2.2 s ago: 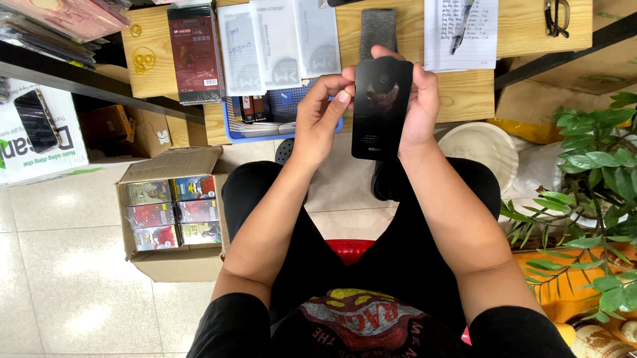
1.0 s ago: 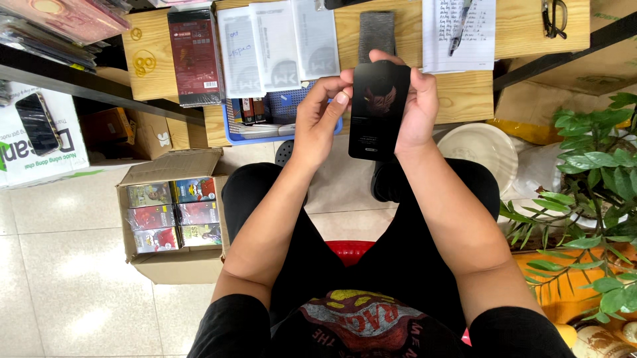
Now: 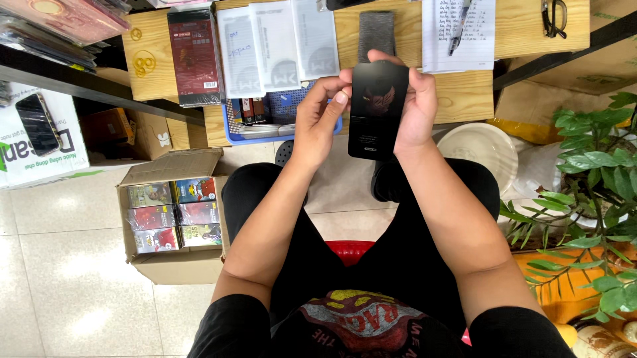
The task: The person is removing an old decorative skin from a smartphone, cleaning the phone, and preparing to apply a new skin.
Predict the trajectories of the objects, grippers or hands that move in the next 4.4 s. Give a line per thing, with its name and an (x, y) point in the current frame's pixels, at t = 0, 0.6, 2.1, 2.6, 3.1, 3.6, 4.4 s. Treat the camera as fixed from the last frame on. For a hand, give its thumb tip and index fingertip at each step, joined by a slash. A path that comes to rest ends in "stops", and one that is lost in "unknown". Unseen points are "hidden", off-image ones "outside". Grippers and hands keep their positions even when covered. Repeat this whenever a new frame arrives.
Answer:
black screen protector with wing logo: (376, 110) (376, 109) (375, 109) (370, 110) (364, 113) (374, 105) (326, 103)
left hand: (342, 94)/(352, 84) (343, 94)/(351, 85) (342, 93)/(351, 85) (336, 95)/(346, 87) (330, 97)/(339, 91) (340, 93)/(337, 68) (299, 87)/(343, 70)
right hand: (412, 71)/(373, 55) (409, 69)/(371, 53) (409, 65)/(369, 52) (402, 66)/(364, 54) (396, 67)/(356, 54) (406, 64)/(368, 47) (389, 50)/(393, 38)

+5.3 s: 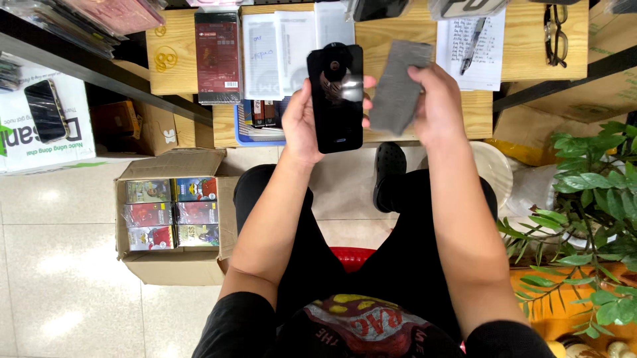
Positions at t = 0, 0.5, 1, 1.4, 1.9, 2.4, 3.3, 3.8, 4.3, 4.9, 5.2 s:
black screen protector with wing logo: (336, 98) (363, 109) (349, 99) (323, 83) (340, 92) (370, 113) (344, 96) (369, 125) (370, 126) (367, 129) (359, 125)
gray cleaning cloth: (398, 87) (437, 59) (395, 82) (368, 111) (387, 113) (427, 79) (388, 102) (427, 78) (428, 77) (419, 82) (398, 94)
left hand: (310, 81)/(355, 67) (348, 90)/(369, 68) (336, 85)/(350, 50) (295, 73)/(310, 40) (318, 76)/(331, 37) (360, 102)/(367, 66) (325, 88)/(333, 50) (366, 106)/(367, 74) (366, 109)/(372, 81) (366, 104)/(382, 97) (347, 102)/(360, 91)
right hand: (412, 71)/(413, 68) (426, 82)/(421, 93) (359, 113)/(345, 103) (337, 145)/(322, 137) (371, 102)/(384, 98) (406, 66)/(417, 68) (366, 99)/(376, 86) (393, 76)/(399, 67) (396, 75)/(400, 67) (382, 84)/(391, 74) (374, 91)/(372, 83)

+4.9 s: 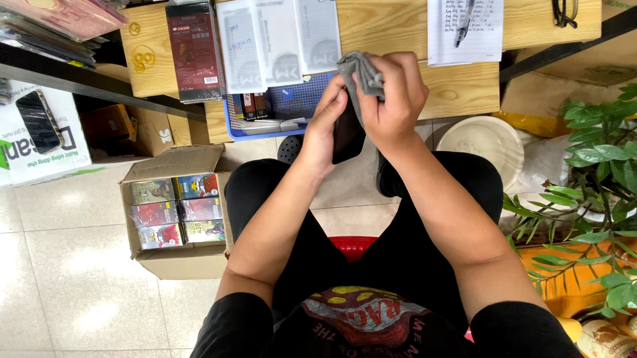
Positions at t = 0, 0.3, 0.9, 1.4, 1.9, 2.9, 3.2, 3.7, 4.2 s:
black screen protector with wing logo: (348, 119) (343, 114) (306, 84) (320, 89) (337, 113) (305, 80) (286, 77) (299, 82) (338, 93)
gray cleaning cloth: (359, 78) (343, 90) (303, 153) (388, 84) (338, 75) (332, 109) (321, 136) (378, 107) (406, 52)
left hand: (344, 92)/(362, 82) (328, 91)/(341, 78) (271, 71)/(323, 46) (293, 68)/(328, 44) (332, 85)/(343, 54) (274, 78)/(291, 37) (251, 68)/(287, 31) (265, 71)/(282, 28) (317, 82)/(337, 39)
right hand: (359, 69)/(369, 57) (353, 77)/(349, 69) (302, 134)/(300, 140) (403, 57)/(400, 63) (350, 92)/(337, 64) (316, 151)/(295, 141) (313, 170)/(291, 166) (399, 85)/(394, 78) (413, 62)/(412, 64)

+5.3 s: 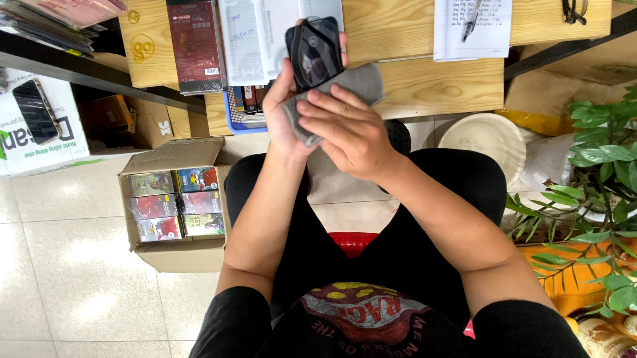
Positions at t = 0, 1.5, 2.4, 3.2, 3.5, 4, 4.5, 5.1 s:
black screen protector with wing logo: (316, 72) (352, 96) (345, 99) (330, 69) (308, 70) (287, 67) (296, 74) (318, 86)
gray cleaning cloth: (336, 94) (426, 39) (368, 57) (352, 81) (334, 107) (319, 134) (387, 88) (395, 82)
left hand: (285, 62)/(303, 28) (330, 78)/(357, 43) (328, 81)/(345, 50) (302, 65)/(333, 37) (275, 58)/(301, 24) (243, 48)/(294, 16) (255, 57)/(283, 16) (284, 65)/(303, 29)
right hand: (317, 132)/(300, 120) (434, 60)/(438, 30) (386, 67)/(376, 50) (328, 116)/(314, 106) (315, 144)/(300, 138) (316, 160)/(299, 157) (406, 59)/(399, 61) (414, 44)/(406, 55)

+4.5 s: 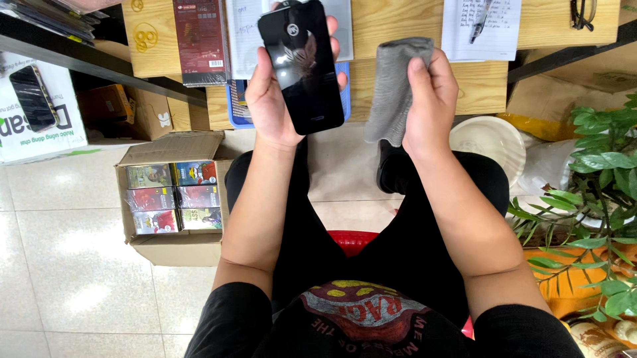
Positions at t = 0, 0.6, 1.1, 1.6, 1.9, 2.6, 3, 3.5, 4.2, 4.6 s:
black screen protector with wing logo: (304, 70) (326, 83) (332, 85) (338, 85) (337, 84) (316, 62) (318, 62) (331, 104) (301, 79) (351, 85)
gray cleaning cloth: (395, 87) (403, 82) (403, 79) (410, 77) (404, 72) (368, 148) (363, 151) (361, 186) (394, 101) (394, 71)
left hand: (263, 51)/(293, 10) (292, 61)/(312, 24) (299, 63)/(323, 28) (308, 62)/(330, 28) (306, 62)/(347, 33) (311, 48)/(277, 13) (320, 57)/(268, 6) (293, 113)/(364, 43) (268, 88)/(337, 54) (339, 87)/(372, 61)
right hand: (416, 59)/(409, 60) (425, 44)/(416, 54) (423, 40)/(412, 49) (440, 35)/(430, 64) (420, 45)/(417, 48) (333, 124)/(341, 69) (334, 131)/(328, 92) (377, 170)/(318, 154) (407, 90)/(405, 51) (396, 60)/(433, 11)

